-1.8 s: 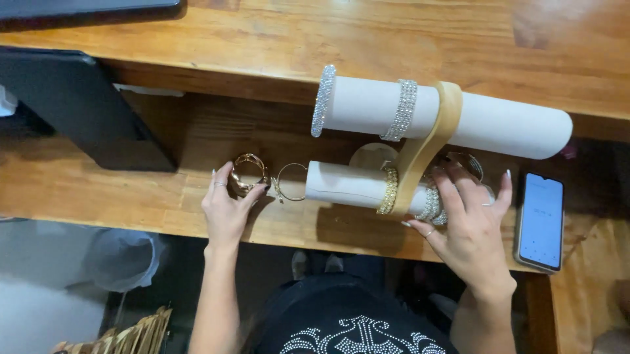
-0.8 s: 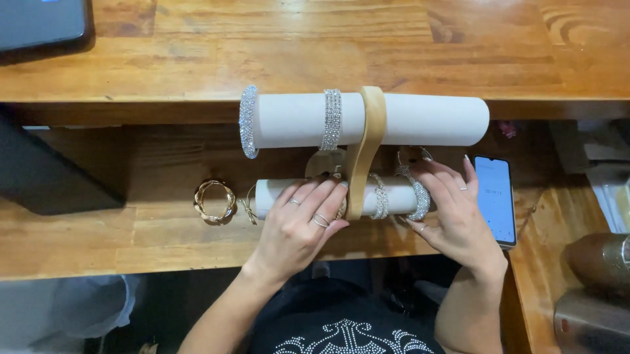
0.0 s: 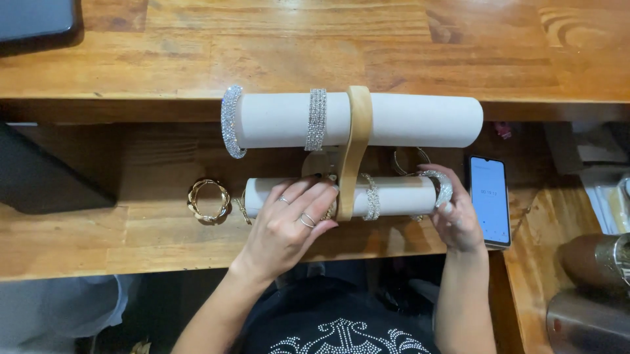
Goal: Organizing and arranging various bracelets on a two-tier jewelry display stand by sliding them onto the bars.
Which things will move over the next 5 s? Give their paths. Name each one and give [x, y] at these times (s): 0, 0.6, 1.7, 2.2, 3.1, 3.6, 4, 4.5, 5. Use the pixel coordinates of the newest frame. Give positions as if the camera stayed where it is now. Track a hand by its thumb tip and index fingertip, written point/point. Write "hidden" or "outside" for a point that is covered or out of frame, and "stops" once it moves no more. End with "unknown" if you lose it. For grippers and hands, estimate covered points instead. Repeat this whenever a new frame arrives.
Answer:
two-tier bracelet display stand: [354, 150] [354, 150] [354, 150] [354, 150] [354, 150] [359, 152] [369, 152] [361, 150] [364, 149]
gold rhinestone bracelet: [332, 197] [330, 196] [284, 199] [266, 201] [245, 210] stops
narrow rhinestone open cuff: [230, 121] [230, 121] [230, 121] [230, 121] [230, 121] [235, 126] [189, 147] [217, 179] [220, 183]
thick domed rhinestone cuff: [440, 189] [394, 246] hidden hidden [405, 222] stops
left hand: [337, 222]/[337, 189] [335, 215]/[334, 187] [293, 218]/[277, 188] [282, 219]/[270, 178] [264, 192]/[231, 106] [261, 161]/[250, 95] [215, 168]/[170, 112] [226, 187]/[205, 161] [212, 195]/[236, 122]
right hand: [444, 206]/[425, 166] [386, 261]/[400, 222] [359, 220]/[370, 180] [361, 223]/[370, 181] [393, 211]/[420, 179] [357, 151]/[365, 109] [351, 160]/[373, 108] [346, 155]/[366, 104] [380, 142]/[391, 92]

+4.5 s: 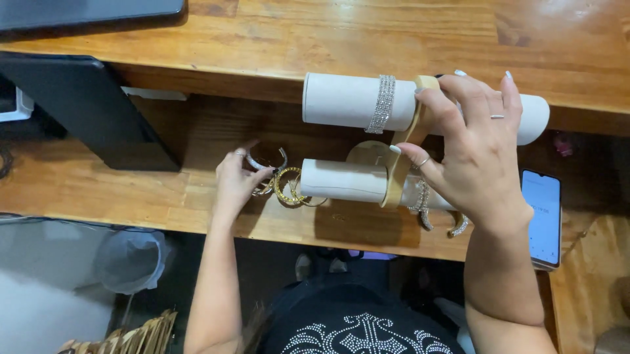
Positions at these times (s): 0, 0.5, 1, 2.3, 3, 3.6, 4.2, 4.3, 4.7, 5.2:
narrow rhinestone open cuff: [266, 159] [275, 148] stops
multi-row rhinestone band bracelet: [383, 103] [383, 103] [383, 103] [276, 113] [293, 154] stops
silver crystal bracelet: [421, 197] [421, 197] [421, 197] [421, 197] [422, 198] [478, 198] [488, 216] [484, 216] [482, 209] [485, 209]
left hand: [272, 169]/[257, 142] [279, 154]/[302, 99] [345, 150]/[302, 90] [290, 138]/[265, 92] [284, 175]/[274, 141] [328, 206]/[326, 169] [319, 205]/[298, 158] [299, 201]/[278, 169] [299, 211]/[293, 199] [287, 201]/[285, 199]
right hand: [396, 142]/[424, 93] [431, 134]/[449, 85] [427, 129]/[443, 86] [429, 135]/[446, 86] [403, 211]/[417, 173] [454, 215]/[471, 176] [475, 219]/[501, 210] [471, 216]/[496, 208] [487, 215]/[510, 204] [489, 223]/[504, 213]

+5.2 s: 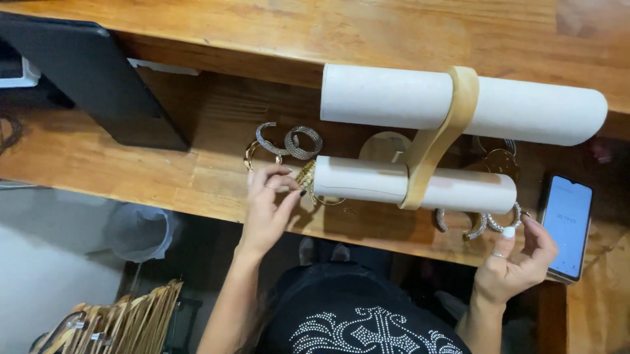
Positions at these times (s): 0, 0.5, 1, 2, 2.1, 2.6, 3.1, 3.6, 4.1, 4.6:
two-tier bracelet display stand: [442, 138] [442, 138] [451, 138] [449, 141] [449, 138] [447, 138] [448, 139] [448, 139] [430, 148] [436, 154]
gold rhinestone bracelet: [306, 176] [308, 100] [323, 95] [330, 85] [340, 85] [354, 86] [368, 92] [385, 89] stops
wide hammered gold cuff: [498, 162] [498, 162] [498, 162] [498, 162] [498, 162] [498, 162] [498, 162] [509, 168] [628, 150] [618, 146]
left hand: [297, 191]/[295, 189] [303, 125]/[294, 121] [324, 120]/[308, 62] [347, 113]/[319, 64] [347, 110]/[325, 69] [354, 125]/[350, 53] [355, 132]/[364, 59] [334, 192]/[313, 140] [336, 198]/[337, 158] [340, 201]/[340, 161]
right hand: [513, 231]/[530, 221] [578, 174]/outside [567, 138]/[594, 104] [516, 140]/[578, 100] [517, 140]/[576, 101] [528, 145]/[576, 102] outside [509, 200]/[510, 188] outside outside/[609, 177]

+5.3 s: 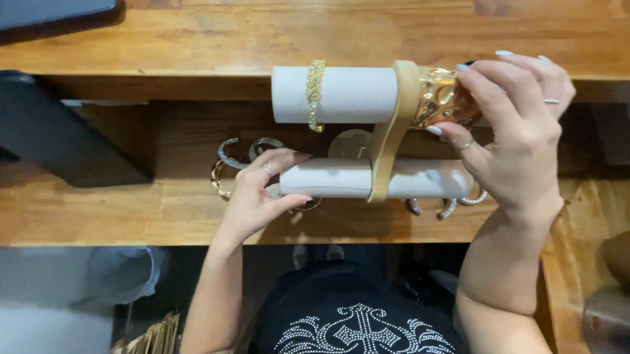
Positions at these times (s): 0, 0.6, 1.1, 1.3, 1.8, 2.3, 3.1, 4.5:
thin gold charm bangle: [307, 204] [301, 199] [260, 184] [267, 179] [282, 175] [299, 180] [342, 181] [340, 182]
thick domed rhinestone cuff: [431, 207] [431, 207] [431, 207] [431, 207] [431, 207] [431, 207] [431, 207] [473, 176]
left hand: [310, 199]/[305, 158] [287, 218]/[290, 194] [247, 213]/[248, 203] [256, 209]/[256, 196] [285, 203]/[272, 177] [295, 204]/[291, 154] [345, 213]/[339, 158] [308, 190]/[320, 167]
right hand: [437, 127]/[463, 76] [466, 204]/[494, 165] [437, 210]/[458, 178] [412, 209]/[427, 176] [375, 205]/[378, 178] [375, 205]/[373, 178] [514, 201]/[517, 192] [460, 182]/[484, 172]

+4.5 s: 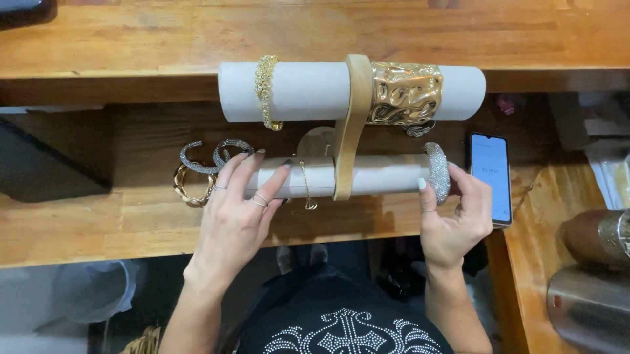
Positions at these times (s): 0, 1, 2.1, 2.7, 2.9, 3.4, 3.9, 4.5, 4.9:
multi-row rhinestone band bracelet: [232, 153] [232, 153] [232, 153] [232, 153] [232, 153] [232, 153] [232, 153] [232, 156] [201, 144]
thick domed rhinestone cuff: [437, 172] [432, 172] [374, 184] [372, 179] stops
silver crystal bracelet: [441, 183] [441, 183] [441, 183] [455, 174] [462, 170] [426, 170] [406, 172] [392, 178] [392, 178]
left hand: [275, 194]/[284, 170] [272, 193]/[283, 170] [274, 195]/[285, 170] [267, 209]/[253, 169] [269, 205]/[258, 169] [264, 201]/[258, 171] [270, 202]/[262, 169] [236, 181]/[234, 158] [192, 156]/[195, 156]
right hand: [425, 178]/[447, 167] [407, 200]/[449, 159] [364, 213]/[377, 160] [435, 192]/[439, 172] [465, 185]/[465, 179] [427, 186]/[432, 146] [415, 181]/[404, 150] [454, 199]/[470, 183] [404, 189]/[426, 172]

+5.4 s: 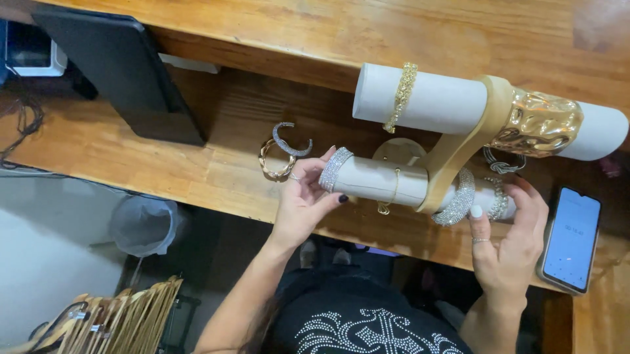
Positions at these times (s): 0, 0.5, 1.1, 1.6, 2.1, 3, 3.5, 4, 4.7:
two-tier bracelet display stand: [470, 145] [470, 145] [470, 145] [470, 145] [470, 145] [470, 145] [470, 145] [470, 145] [476, 166]
gold chain-link bangle: [277, 159] [277, 159] [277, 159] [277, 159] [280, 157] [332, 198] [330, 250] [354, 197] [362, 174]
multi-row rhinestone band bracelet: [335, 169] [346, 170] [396, 185] stops
left hand: [342, 195]/[330, 170] [348, 199]/[333, 158] [384, 211]/[391, 163] [272, 158]/[266, 131] [294, 172]/[261, 134] [302, 209]/[335, 174] [325, 259]/[317, 256] [369, 211]/[365, 194] [375, 185]/[358, 159]
right hand: [477, 209]/[506, 186] [473, 213]/[506, 191] [461, 223]/[504, 191] [483, 232]/[534, 195] [493, 238]/[540, 210] [426, 266]/[429, 218] [347, 252]/[340, 227] [344, 196]/[336, 200] [354, 174]/[353, 179]

